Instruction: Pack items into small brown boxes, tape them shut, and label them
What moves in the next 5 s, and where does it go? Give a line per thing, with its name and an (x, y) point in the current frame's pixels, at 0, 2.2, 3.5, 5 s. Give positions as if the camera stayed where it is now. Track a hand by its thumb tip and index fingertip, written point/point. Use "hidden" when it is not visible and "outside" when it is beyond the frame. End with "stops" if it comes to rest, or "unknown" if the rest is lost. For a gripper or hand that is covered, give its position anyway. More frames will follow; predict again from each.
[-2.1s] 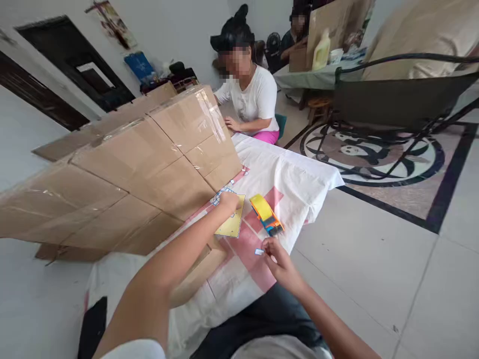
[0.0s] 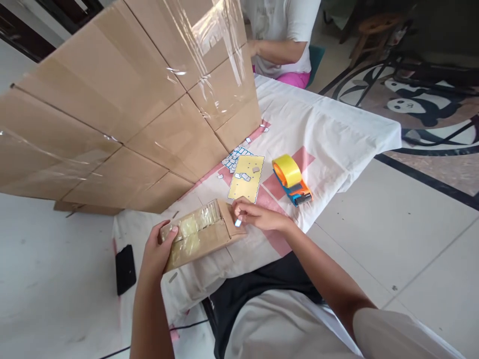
small brown cardboard box: (201, 233) (310, 107) hidden (275, 92)
small brown cardboard box: hidden hidden (69, 194) (60, 218)
small white label sticker: (239, 220) hidden hidden (280, 101)
left hand: (176, 226)/(171, 221) (198, 252)/(203, 253) (105, 209)/(99, 207) (126, 189)/(119, 184)
right hand: (237, 216)/(240, 222) (311, 131)/(359, 90) unknown

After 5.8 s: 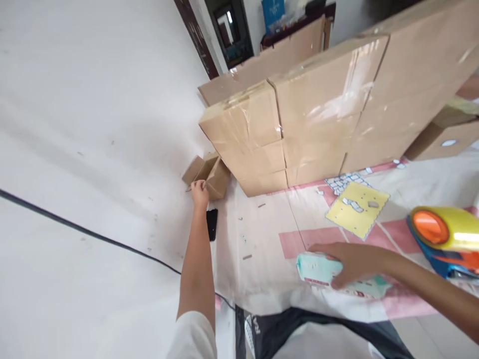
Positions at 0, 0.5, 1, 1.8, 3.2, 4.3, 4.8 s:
small brown cardboard box: (209, 177) (224, 230) (276, 256) (283, 267) (279, 245) (276, 242) (276, 242)
teal and pink wet wipes pack: (341, 274) (352, 304) (381, 248) (283, 257) hidden hidden hidden
tape dispenser with yellow roll: (445, 239) (445, 239) (445, 239) (445, 239) (445, 239) (428, 247) (441, 290)
left hand: (209, 182)/(206, 179) (214, 265)/(213, 258) (244, 277)/(251, 272) (255, 286)/(236, 261) (285, 269)/(283, 243) (426, 297)/(430, 308) (399, 328)/(409, 342)
right hand: (327, 264)/(314, 232) (361, 324)/(325, 267) (405, 315)/(399, 250) (341, 234)/(328, 217) (471, 238)/outside outside/(461, 262) unknown

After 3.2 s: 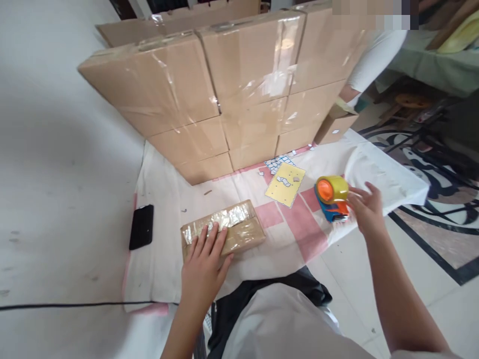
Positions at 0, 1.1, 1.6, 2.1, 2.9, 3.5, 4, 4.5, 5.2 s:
small brown cardboard box: (223, 231) (220, 229) (220, 229) (220, 229) (220, 229) (220, 229) (220, 229) (213, 234) (219, 227)
tape dispenser with yellow roll: (332, 197) (322, 206) (326, 234) (331, 270) (328, 198) (328, 194) stops
left hand: (230, 253)/(225, 229) (322, 240)/(324, 247) (309, 268)/(313, 275) (330, 250)/(303, 213) (293, 247)/(289, 243) (250, 250)/(235, 233) (205, 253)/(194, 247) (226, 254)/(204, 225) (217, 247)/(221, 235)
right hand: (342, 195)/(355, 183) (354, 200)/(338, 212) unknown

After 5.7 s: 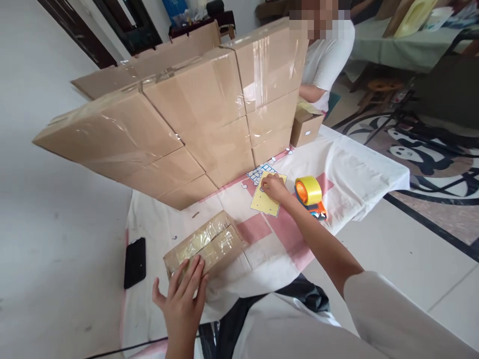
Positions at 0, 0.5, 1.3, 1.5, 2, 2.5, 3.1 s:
small brown cardboard box: (205, 249) (212, 254) (212, 254) (212, 254) (231, 242) (219, 244) (221, 242)
small white label sticker: hidden (272, 193) (315, 198) (314, 204) (286, 214) (239, 228) (238, 229)
left hand: (202, 275)/(204, 262) (276, 217)/(261, 207) (273, 193)/(267, 193) (273, 195)/(262, 189) (220, 231)/(209, 229) (205, 239)/(191, 231) (205, 239)/(190, 232)
right hand: (264, 188)/(261, 188) (274, 193)/(277, 195) (319, 196)/(317, 201) (319, 203)/(317, 208) (287, 215)/(289, 208) (239, 227)/(238, 221) (251, 247)/(238, 230)

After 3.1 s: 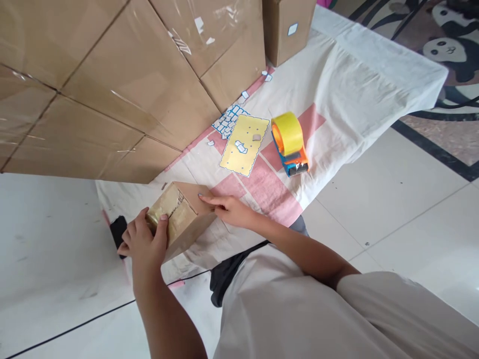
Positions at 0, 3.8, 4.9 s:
small brown cardboard box: (180, 216) (331, 37) (331, 37)
small brown cardboard box: hidden (32, 173) (151, 244)
left hand: (162, 215)/(148, 209) (44, 187)/(51, 188) (150, 278)/(150, 283)
right hand: (220, 213)/(200, 199) (93, 166)/(97, 158) (95, 212)/(77, 180)

